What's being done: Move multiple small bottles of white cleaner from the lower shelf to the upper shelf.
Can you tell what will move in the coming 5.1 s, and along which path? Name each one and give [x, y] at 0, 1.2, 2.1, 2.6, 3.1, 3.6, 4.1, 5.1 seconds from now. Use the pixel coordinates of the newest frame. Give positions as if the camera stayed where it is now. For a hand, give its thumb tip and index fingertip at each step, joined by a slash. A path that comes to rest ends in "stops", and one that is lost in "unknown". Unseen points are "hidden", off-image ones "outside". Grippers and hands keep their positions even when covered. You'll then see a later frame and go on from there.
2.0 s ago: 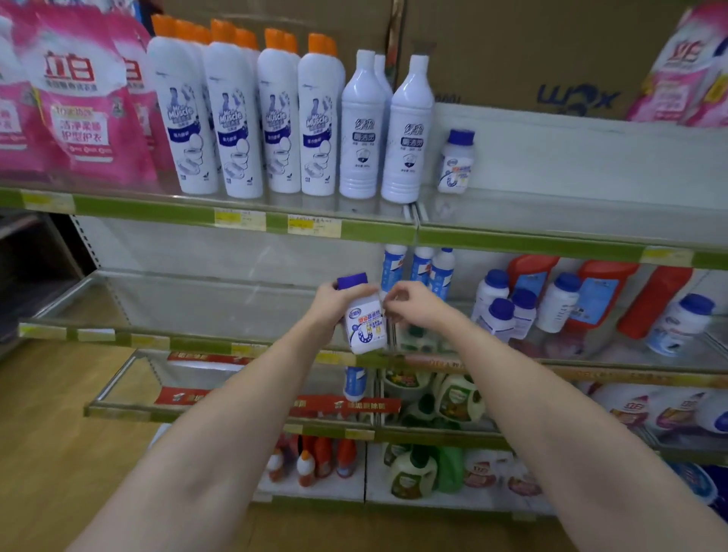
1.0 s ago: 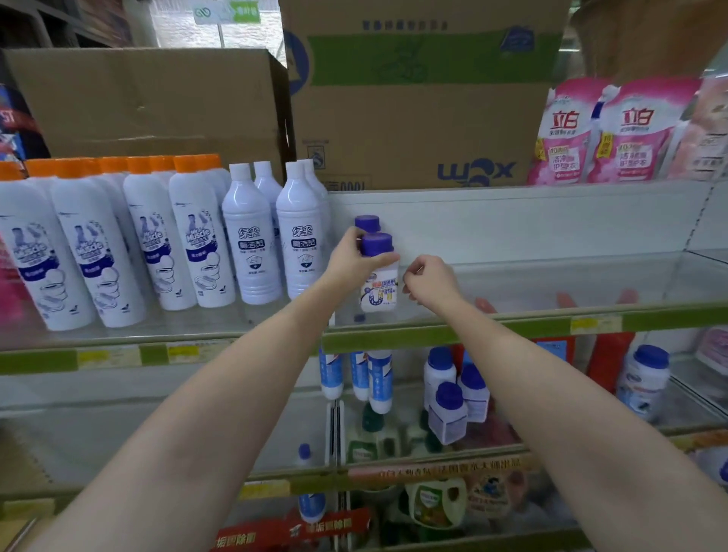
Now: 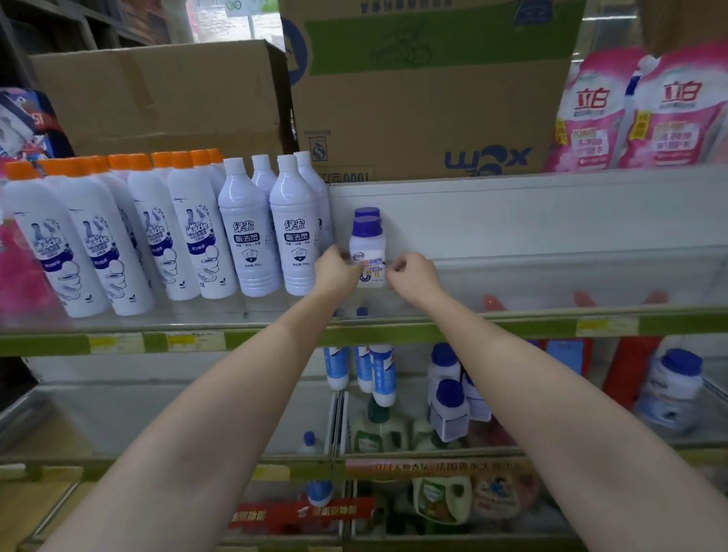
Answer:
small white bottle with purple cap: [449, 411] [449, 411] [441, 416] [447, 404] [456, 452] [454, 456] [457, 434] [447, 428]
left hand: [363, 265]/[350, 258] [375, 417]/[374, 424] [419, 429]/[420, 433] [404, 431]/[403, 432] [417, 435]/[415, 440] [416, 447]/[420, 447] [415, 446]/[415, 445] [410, 444]/[409, 445]
right hand: [389, 271]/[390, 276] [429, 426]/[428, 429] [436, 432]/[443, 396] [443, 387]/[439, 387] [455, 418]/[444, 429] [447, 428]/[439, 443] [457, 400]/[443, 416] [448, 398]/[431, 415]

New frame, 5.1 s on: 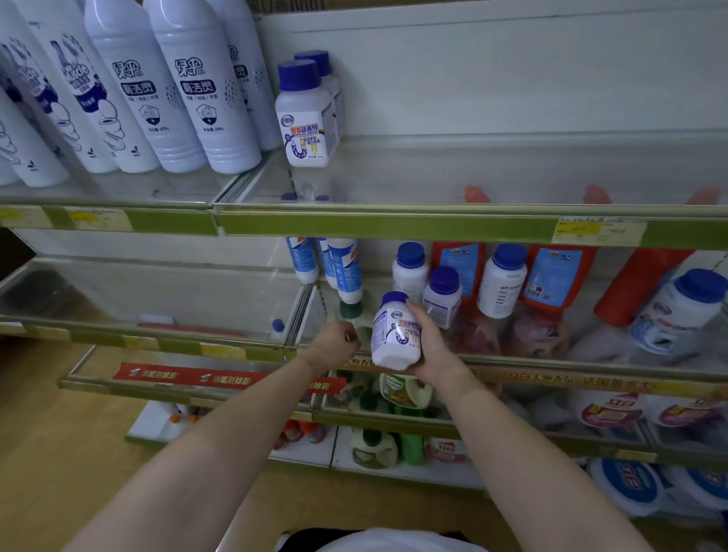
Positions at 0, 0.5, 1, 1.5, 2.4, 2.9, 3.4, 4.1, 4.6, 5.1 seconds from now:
small white bottle with purple cap: [396, 332] [372, 336] [357, 343] [344, 296] [365, 131] [363, 121] stops
left hand: [356, 342]/[357, 343] [341, 343]/[343, 341] [327, 334]/[329, 338] [293, 272]/[300, 284] [295, 102]/[306, 115] [300, 130]/[308, 141] [294, 139]/[301, 150] [331, 309]/[334, 317] [390, 309]/[387, 319] [449, 294]/[440, 267]
right hand: [399, 303]/[382, 318] [366, 313]/[371, 323] [348, 322]/[361, 327] [321, 282]/[352, 282] [350, 110]/[368, 107] [344, 97]/[372, 98] [366, 130]/[373, 130] [400, 327]/[397, 328] [450, 323]/[449, 322] [465, 313]/[464, 313]

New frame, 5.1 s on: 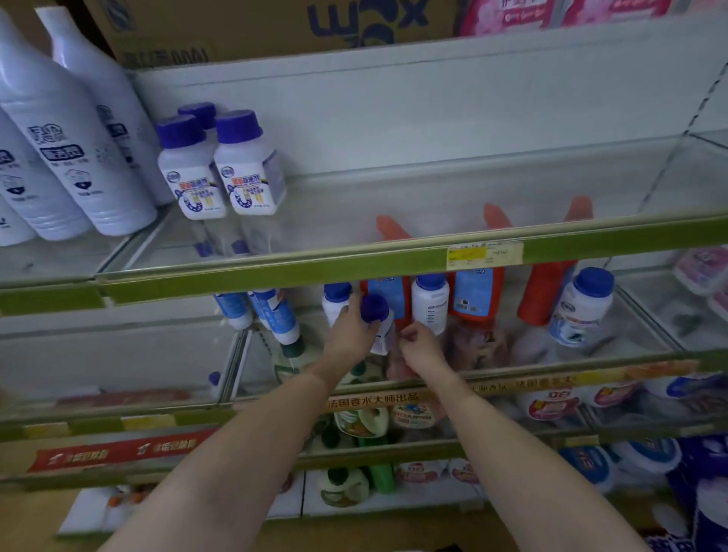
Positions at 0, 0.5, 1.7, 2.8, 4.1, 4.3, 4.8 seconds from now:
small white bottle with purple cap: [378, 322] [375, 323] [246, 453] outside outside outside [179, 551]
left hand: [377, 323]/[366, 297] [390, 315]/[358, 294] [235, 424]/[253, 424] [157, 528]/[187, 551] [164, 537]/[207, 547] [166, 537]/[206, 549] [181, 527]/[208, 522]
right hand: [397, 338]/[397, 338] [406, 351]/[403, 349] [304, 428]/[299, 433] [234, 528]/[232, 525] [236, 525]/[236, 523] [236, 528]/[236, 525] [238, 518]/[238, 517]

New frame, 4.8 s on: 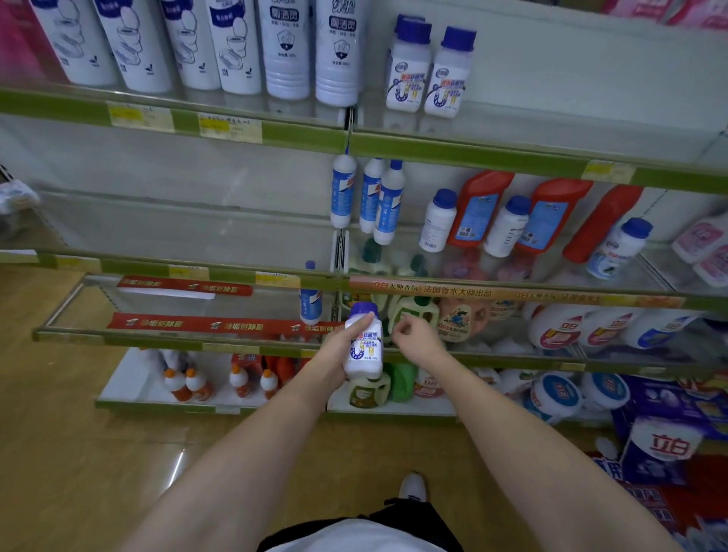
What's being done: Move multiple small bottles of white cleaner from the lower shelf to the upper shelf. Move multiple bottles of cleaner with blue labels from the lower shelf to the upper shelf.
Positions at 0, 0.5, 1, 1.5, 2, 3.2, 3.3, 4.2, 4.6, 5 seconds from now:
small white bottle with purple cap: [363, 341] [409, 191] [474, 87] [455, 88] [454, 83] [445, 84] stops
left hand: [378, 319]/[374, 332] [433, 170]/[415, 173] [512, 65]/[479, 45] [472, 85]/[463, 39] [469, 81]/[464, 37] [458, 78]/[453, 67] [460, 87]/[454, 85] [423, 235]/[421, 239] [400, 228]/[401, 231] [390, 235]/[387, 229]
right hand: [395, 332]/[393, 333] [445, 198]/[442, 200] [488, 118]/[483, 118] [484, 106]/[479, 100] [473, 105]/[469, 102] [490, 108]/[484, 106] [494, 115]/[489, 112] [479, 247]/[476, 248] [439, 234]/[438, 235] [412, 232]/[410, 229]

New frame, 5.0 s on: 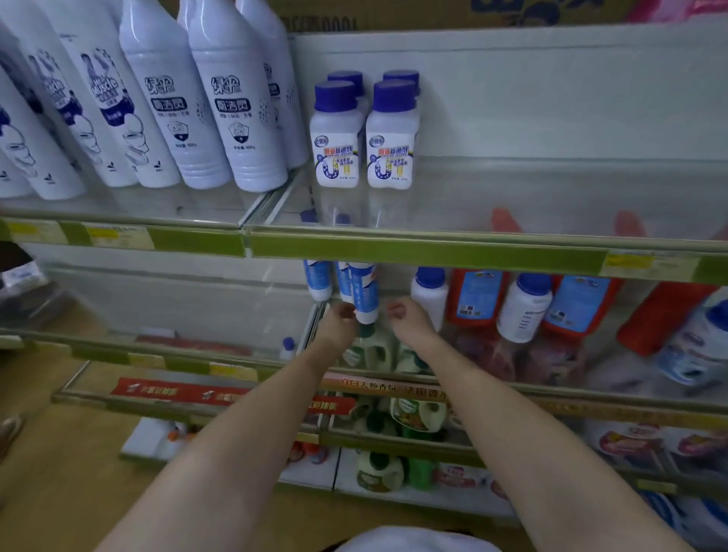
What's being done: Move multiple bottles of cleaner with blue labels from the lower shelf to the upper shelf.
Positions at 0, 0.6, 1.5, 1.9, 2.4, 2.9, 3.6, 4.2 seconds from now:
tall white bottle with blue label: [364, 288] [365, 288] [349, 303] [316, 361] [297, 473] [320, 541] [371, 550] [394, 499]
left hand: [355, 322]/[356, 311] [364, 318]/[351, 289] [358, 318]/[352, 308] [318, 354]/[326, 359] [305, 442]/[316, 456] [319, 506]/[337, 524] [365, 524]/[358, 510] [391, 458]/[396, 467]
right hand: [387, 315]/[388, 309] [375, 308]/[375, 290] [352, 345]/[366, 323] [320, 392]/[343, 374] [279, 499]/[317, 480] outside outside [377, 550]/[405, 502]

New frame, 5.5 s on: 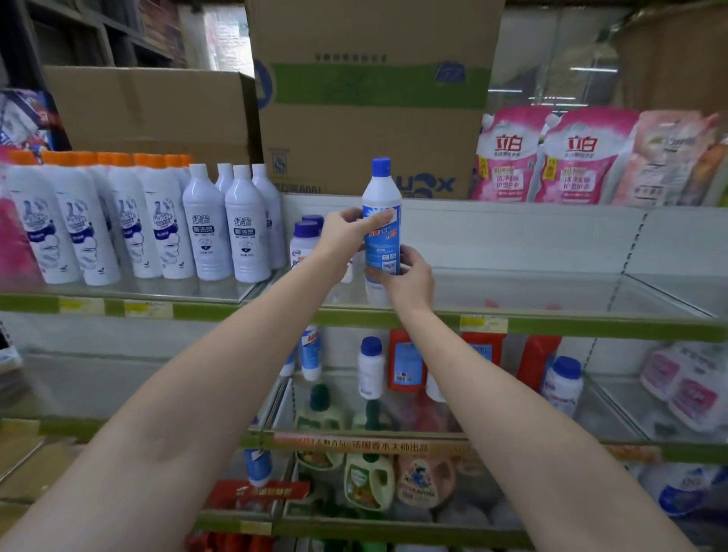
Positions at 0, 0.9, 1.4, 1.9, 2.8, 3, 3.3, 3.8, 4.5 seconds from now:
left hand: [390, 215]/[379, 219] [391, 215]/[379, 209] [393, 215]/[378, 209] [391, 212]/[377, 210] [387, 309]/[380, 312] [372, 348]/[367, 352] [351, 380]/[350, 386] [308, 382]/[307, 382] [291, 367]/[291, 365]
right hand: [366, 268]/[388, 250] [372, 249]/[390, 241] [373, 248]/[390, 243] [380, 250]/[400, 243] [419, 326]/[421, 326] [414, 367]/[416, 368] [398, 392]/[396, 390] [348, 384]/[345, 379] [318, 369]/[318, 365]

